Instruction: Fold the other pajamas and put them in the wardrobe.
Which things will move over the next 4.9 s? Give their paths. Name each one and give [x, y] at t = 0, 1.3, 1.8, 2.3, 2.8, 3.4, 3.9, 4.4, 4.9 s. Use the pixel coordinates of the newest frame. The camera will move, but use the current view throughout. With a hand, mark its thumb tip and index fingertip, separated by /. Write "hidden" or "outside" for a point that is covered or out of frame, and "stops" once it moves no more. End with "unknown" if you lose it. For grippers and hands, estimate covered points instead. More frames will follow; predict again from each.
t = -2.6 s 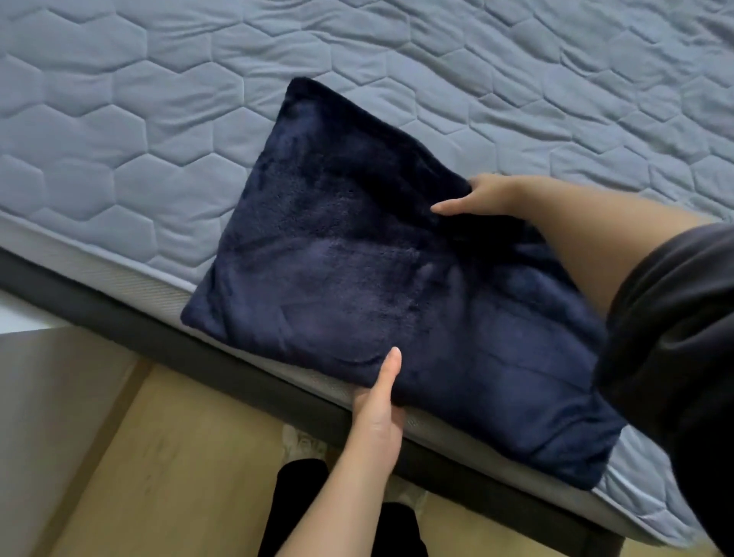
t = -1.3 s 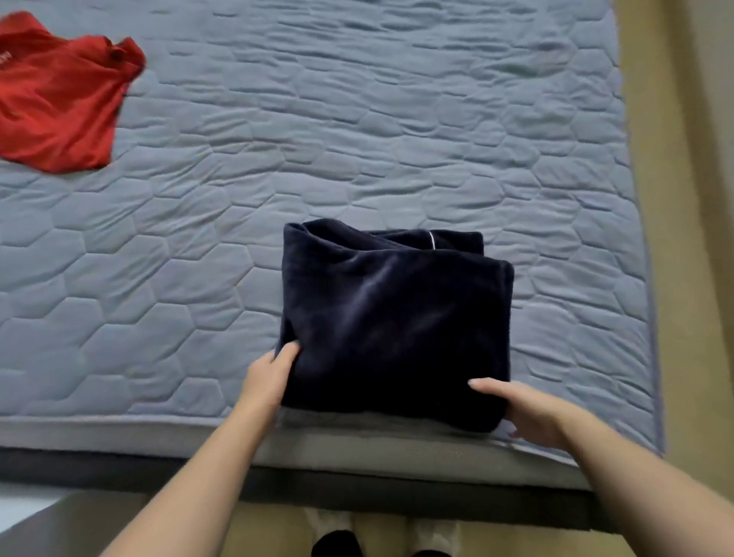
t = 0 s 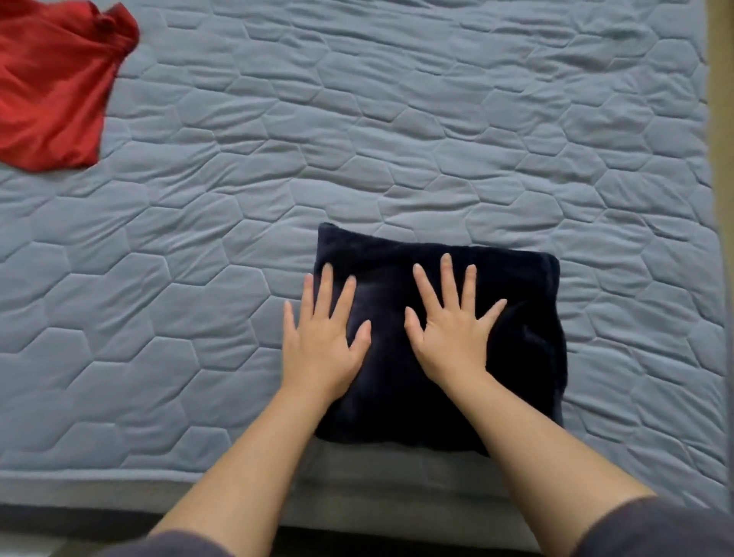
navy fleece pajamas: [436, 345] [411, 326] [440, 367] [449, 360] [468, 359] [444, 344] [443, 337] [453, 354] hidden
left hand: [366, 321]/[348, 274] [566, 321]/[610, 287] [486, 336]/[491, 323] [391, 257]/[381, 257] [467, 301]/[464, 249] [413, 284]/[397, 236] [412, 353]/[417, 306] [380, 333]/[376, 351] unknown
right hand: [408, 309]/[417, 265] [663, 302]/[550, 306] [544, 320]/[550, 325] [561, 325]/[558, 314] [547, 330]/[571, 291] [521, 321]/[550, 291] [463, 392]/[476, 348] [534, 398]/[507, 396] unknown

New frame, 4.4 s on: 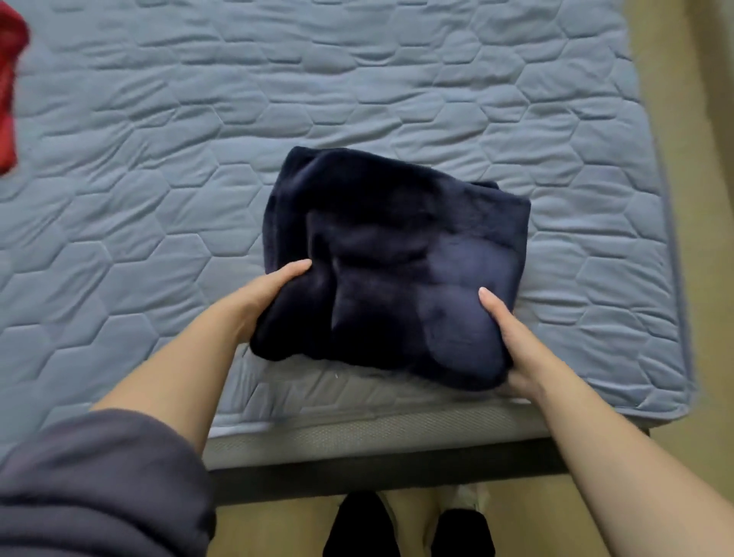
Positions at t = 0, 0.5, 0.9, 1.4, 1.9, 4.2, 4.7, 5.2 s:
navy fleece pajamas: [392, 270] [287, 267] hidden hidden hidden hidden hidden hidden

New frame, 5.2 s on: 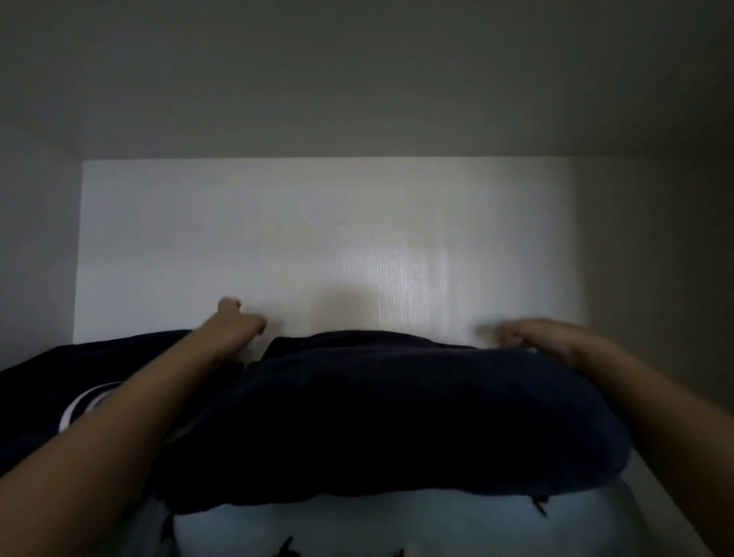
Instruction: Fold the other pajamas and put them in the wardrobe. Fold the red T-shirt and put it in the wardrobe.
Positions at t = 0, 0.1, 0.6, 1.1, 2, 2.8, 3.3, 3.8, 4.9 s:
navy fleece pajamas: [390, 419] [390, 419] [398, 440] [376, 443] hidden hidden hidden hidden hidden
left hand: [261, 323]/[246, 301] [299, 285]/[302, 261] [358, 378]/[357, 378] [384, 344]/[371, 330] unknown
right hand: [481, 333]/[493, 346] [466, 288]/[459, 277] [426, 375]/[431, 380] [512, 524]/[479, 408] unknown

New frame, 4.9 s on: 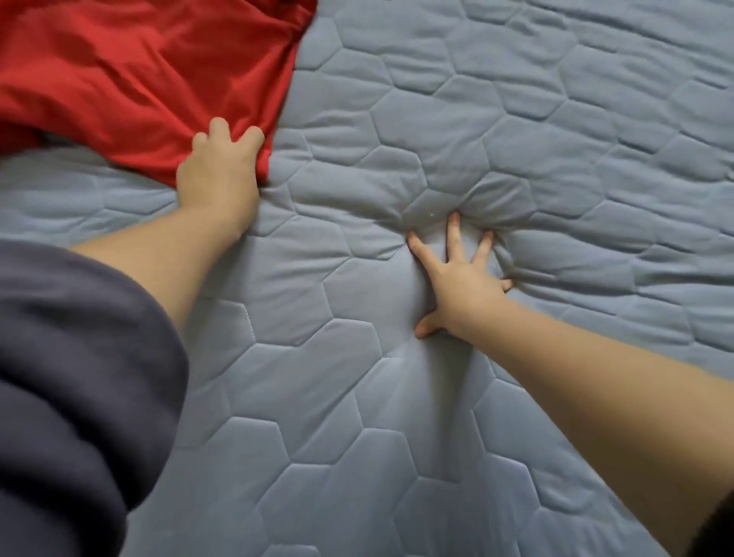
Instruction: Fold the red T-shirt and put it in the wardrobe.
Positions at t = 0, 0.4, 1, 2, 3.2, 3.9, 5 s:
red polo T-shirt: [149, 75] [149, 162] hidden outside hidden hidden hidden
left hand: [233, 162]/[245, 138] [281, 260]/[286, 245] outside outside unknown
right hand: [415, 330]/[408, 230] [412, 327]/[412, 237] outside outside unknown

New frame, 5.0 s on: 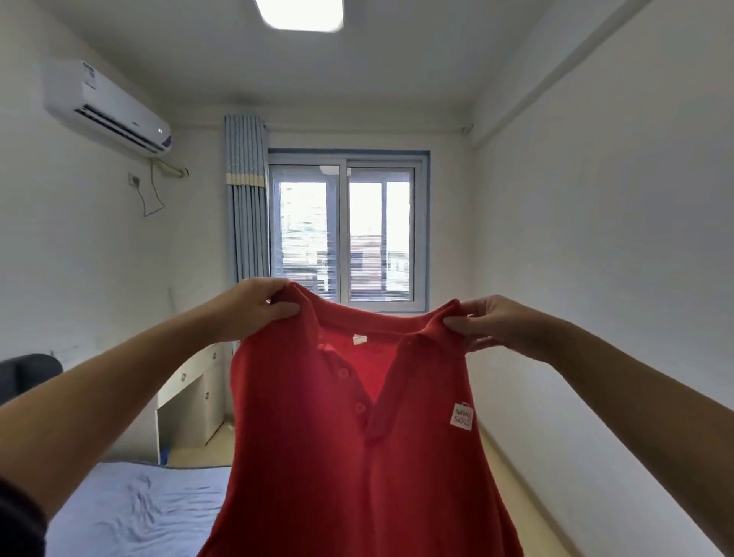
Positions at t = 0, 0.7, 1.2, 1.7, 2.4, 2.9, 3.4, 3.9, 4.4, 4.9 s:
red polo T-shirt: [361, 436] [367, 436] [394, 470] outside outside outside outside outside outside outside
left hand: [297, 305]/[306, 306] [285, 293]/[289, 300] [301, 303]/[299, 316] [300, 407]/[295, 418] outside outside outside outside outside outside
right hand: [443, 325]/[432, 327] [450, 294]/[447, 298] [470, 304]/[469, 315] [460, 383]/[452, 388] outside outside outside outside outside outside

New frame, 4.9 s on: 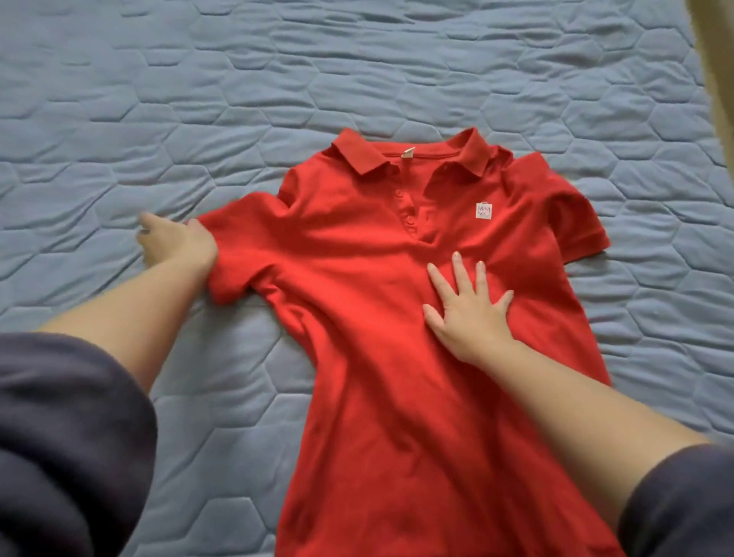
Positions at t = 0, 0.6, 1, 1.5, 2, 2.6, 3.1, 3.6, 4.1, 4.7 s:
red polo T-shirt: [430, 350] [430, 346] [430, 365] [430, 369] [403, 334] [402, 317] [398, 327] [426, 346] [420, 346] [418, 339]
left hand: [180, 222]/[141, 219] [282, 462]/[286, 471] [231, 554]/outside [405, 419]/[383, 365] [451, 292]/[427, 254] [448, 291]/[426, 256] [455, 300]/[430, 262] [320, 306]/[282, 279] [353, 282]/[337, 248] [332, 230]/[330, 179]
right hand: [421, 303]/[429, 262] [583, 397]/[607, 388] outside [621, 375]/[628, 381] [611, 218]/[606, 219] [602, 245]/[600, 247] [598, 247]/[599, 257] [581, 209]/[569, 221] [516, 291]/[514, 272] [426, 258]/[424, 229]

